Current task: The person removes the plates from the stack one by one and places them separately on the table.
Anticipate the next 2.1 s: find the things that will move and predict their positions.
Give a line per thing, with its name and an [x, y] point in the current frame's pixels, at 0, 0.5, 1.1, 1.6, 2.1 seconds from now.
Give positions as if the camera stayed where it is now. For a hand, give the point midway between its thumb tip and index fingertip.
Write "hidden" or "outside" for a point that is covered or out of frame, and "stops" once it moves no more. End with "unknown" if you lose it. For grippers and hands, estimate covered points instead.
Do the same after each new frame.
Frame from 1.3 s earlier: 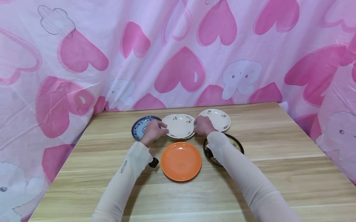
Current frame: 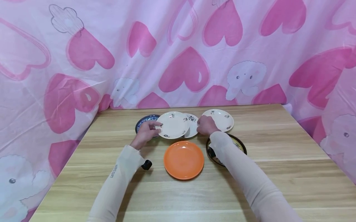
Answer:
cream plate with floral pattern: [172, 125] [164, 128] [153, 136] [147, 146] [145, 153]
left hand: [161, 129] [151, 131] [142, 137] [135, 143] [134, 147]

